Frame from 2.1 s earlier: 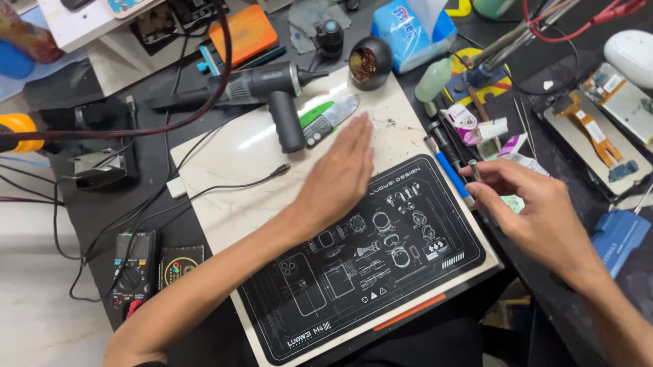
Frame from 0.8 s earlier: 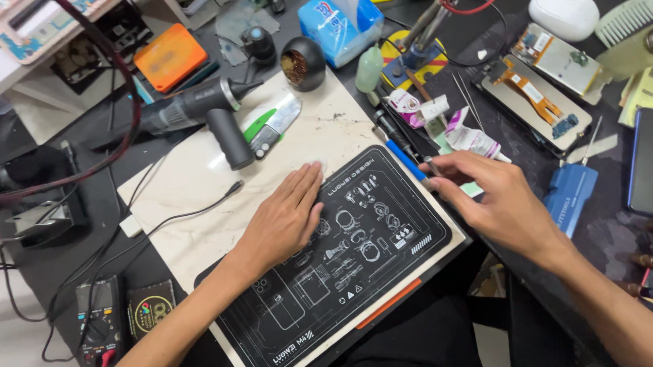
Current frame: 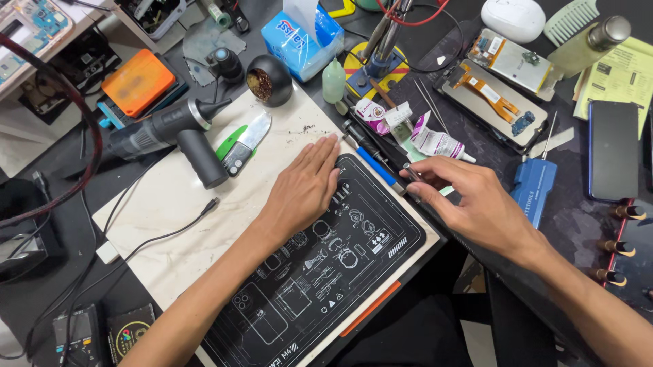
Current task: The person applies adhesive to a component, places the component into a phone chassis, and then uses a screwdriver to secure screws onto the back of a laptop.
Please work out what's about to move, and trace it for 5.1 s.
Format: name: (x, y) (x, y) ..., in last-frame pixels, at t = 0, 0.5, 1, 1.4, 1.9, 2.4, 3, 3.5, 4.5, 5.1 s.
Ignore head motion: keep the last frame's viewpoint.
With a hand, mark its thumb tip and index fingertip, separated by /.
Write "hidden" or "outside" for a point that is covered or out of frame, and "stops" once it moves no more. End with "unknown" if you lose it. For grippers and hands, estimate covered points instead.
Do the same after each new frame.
crumpled white tissue: hidden hidden hidden (318, 111) (301, 97) (299, 103) (297, 118) stops
slim silver craft knife: (412, 173) (424, 175) (434, 175) (454, 173) (454, 178) (485, 130) (534, 135) stops
phone internals with white battery: (514, 63) (514, 63) (514, 63) (514, 63) (514, 63) (514, 63) (514, 63) (514, 63) (514, 63) (498, 52)
left hand: (338, 172)/(336, 143) (345, 189)/(343, 158) (344, 152)/(332, 126) (341, 138)/(324, 118) (330, 125)/(314, 106) (337, 130)/(341, 109) (439, 161)/(434, 150) (520, 192)/(534, 133) (440, 98)/(451, 124) (414, 69)/(432, 91)
right hand: (413, 189)/(407, 171) (424, 192)/(418, 172) (430, 190)/(426, 169) (440, 188)/(439, 170) (432, 191)/(427, 174) (461, 144)/(471, 136) (459, 153)/(440, 152) (632, 127)/(541, 92) (534, 100)/(548, 71) (512, 89)/(522, 27)

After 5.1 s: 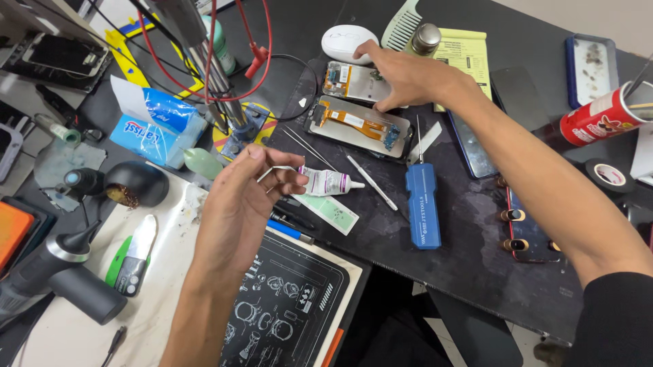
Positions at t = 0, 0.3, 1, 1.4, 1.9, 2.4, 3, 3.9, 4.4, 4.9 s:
slim silver craft knife: (371, 182) (371, 182) (350, 178) (353, 193) (348, 195) (343, 196) (343, 196) (343, 196) (343, 196) hidden
purple and white glue tube with nozzle: (326, 182) (326, 182) (338, 184) (295, 168) (241, 181) (284, 185) (289, 183) (310, 140) (246, 108) (256, 125)
crumpled purple and white glue tube: (261, 180) (261, 180) (261, 180) (268, 184) (277, 189) (301, 209) (305, 211) hidden hidden (223, 113)
phone internals with white battery: (355, 82) (364, 81) (367, 87) stops
left hand: (253, 150)/(282, 161) (260, 154)/(282, 164) (314, 200)/(336, 166) (308, 186)/(295, 145) (232, 173)/(258, 154) (273, 160)/(297, 163) (290, 174)/(285, 153) (266, 170)/(266, 140) (180, 179)/(188, 155) (197, 182)/(201, 157)
right hand: (380, 109)/(363, 56) (383, 111)/(372, 53) (370, 195)/(370, 172) (349, 202)/(343, 173) (290, 199)/(282, 176) (305, 223)/(302, 199) (318, 208)/(321, 170) (315, 143)/(321, 131) (258, 114)/(272, 88) (289, 192)/(286, 175)

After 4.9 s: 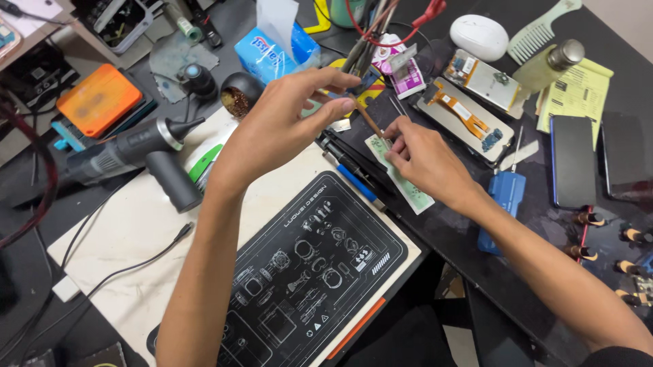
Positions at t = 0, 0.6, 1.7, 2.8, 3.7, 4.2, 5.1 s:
small wooden-handled brush: (371, 122) (393, 116) (385, 106) stops
black tweezers: (359, 163) (359, 163) hidden (389, 123) (392, 118) (402, 140) (402, 140)
black pen-shaped tool: (349, 163) (349, 163) (349, 163) (349, 163) (364, 144) (370, 135) (387, 122)
blue-handled precision knife: (357, 185) (357, 185) (357, 185) (357, 185) (357, 185) (378, 168) (405, 123)
left hand: (353, 104)/(356, 82) (347, 116)/(348, 92) (348, 127)/(350, 98) (346, 122)/(346, 92) (336, 170)/(349, 174) (346, 160)/(366, 148) (398, 151)/(402, 135)
right hand: (388, 153)/(390, 136) (411, 145)/(417, 133) (404, 140)/(419, 123) (411, 152)/(410, 134) (402, 136)/(407, 117) (387, 189)/(392, 167) (499, 85)/(515, 90)

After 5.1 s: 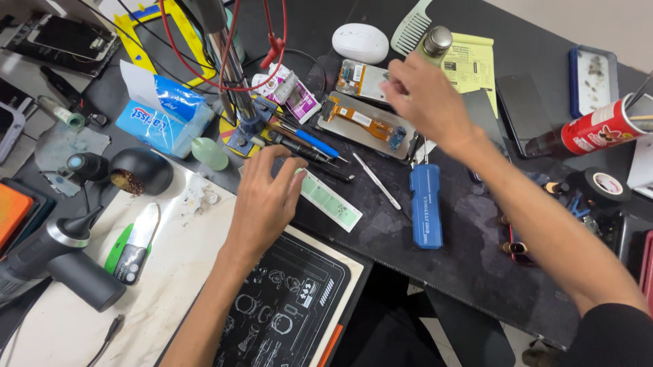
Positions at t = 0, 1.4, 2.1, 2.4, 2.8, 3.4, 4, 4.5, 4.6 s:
phone internals with white battery: (365, 81) (373, 75) (375, 78) (381, 76) (354, 108) (217, 278) (211, 286) stops
left hand: (304, 177)/(302, 162) (318, 178)/(315, 166) (319, 180)/(316, 168) (312, 178)/(311, 166) (283, 167)/(280, 156) (164, 271)/(165, 265) (165, 281)/(166, 271) (175, 280)/(175, 271) (182, 282)/(178, 271)
right hand: (381, 89)/(396, 88) (393, 102)/(390, 60) (393, 109)/(386, 62) (400, 110)/(397, 57) (382, 142)/(373, 82) (261, 292)/(225, 249) (247, 308)/(216, 251) (251, 303)/(214, 254) (255, 303)/(218, 257)

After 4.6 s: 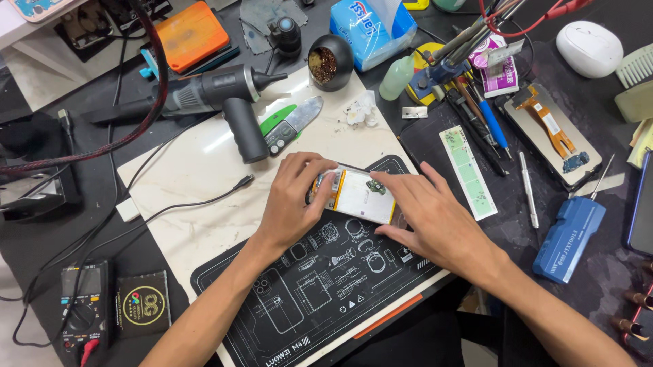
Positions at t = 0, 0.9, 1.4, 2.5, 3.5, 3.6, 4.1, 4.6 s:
phone internals with white battery: (358, 196) (372, 200) (380, 186) (393, 142) (401, 138) (401, 138) (401, 138) hidden
phone chassis with grey plate: hidden (350, 169) (356, 213) (360, 198) (360, 196) (359, 197) (371, 168) (384, 135)
left hand: (330, 178)/(330, 167) (328, 173)/(332, 161) (315, 168)/(322, 156) (322, 171)/(325, 154) (314, 167)/(315, 146) stops
right hand: (379, 234)/(376, 175) (380, 241)/(373, 167) (396, 227)/(396, 161) (387, 194)/(401, 137) (373, 232)/(373, 177) (373, 234)/(371, 178) (388, 210)/(393, 151) (395, 177)/(405, 114)

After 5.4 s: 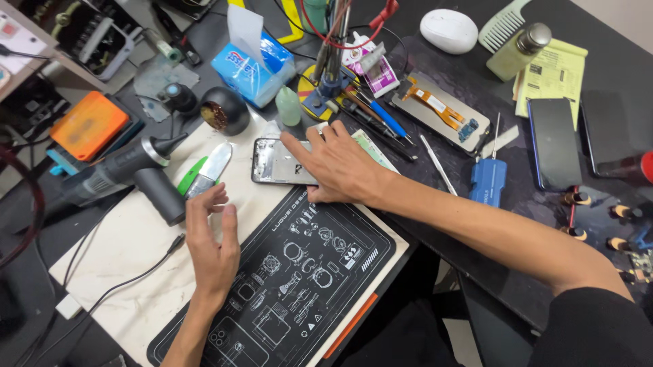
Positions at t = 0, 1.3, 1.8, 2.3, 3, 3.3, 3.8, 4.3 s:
phone chassis with grey plate: (286, 162) (449, 69) (460, 79) (492, 50) stops
left hand: (230, 205)/(221, 187) (368, 194)/(368, 170) (364, 201)/(368, 178) (512, 195)/(508, 191) (636, 218)/outside outside outside outside
right hand: (310, 198)/(285, 131) (454, 103)/(460, 49) (476, 111)/(476, 53) (587, 268)/(607, 273) outside outside outside outside

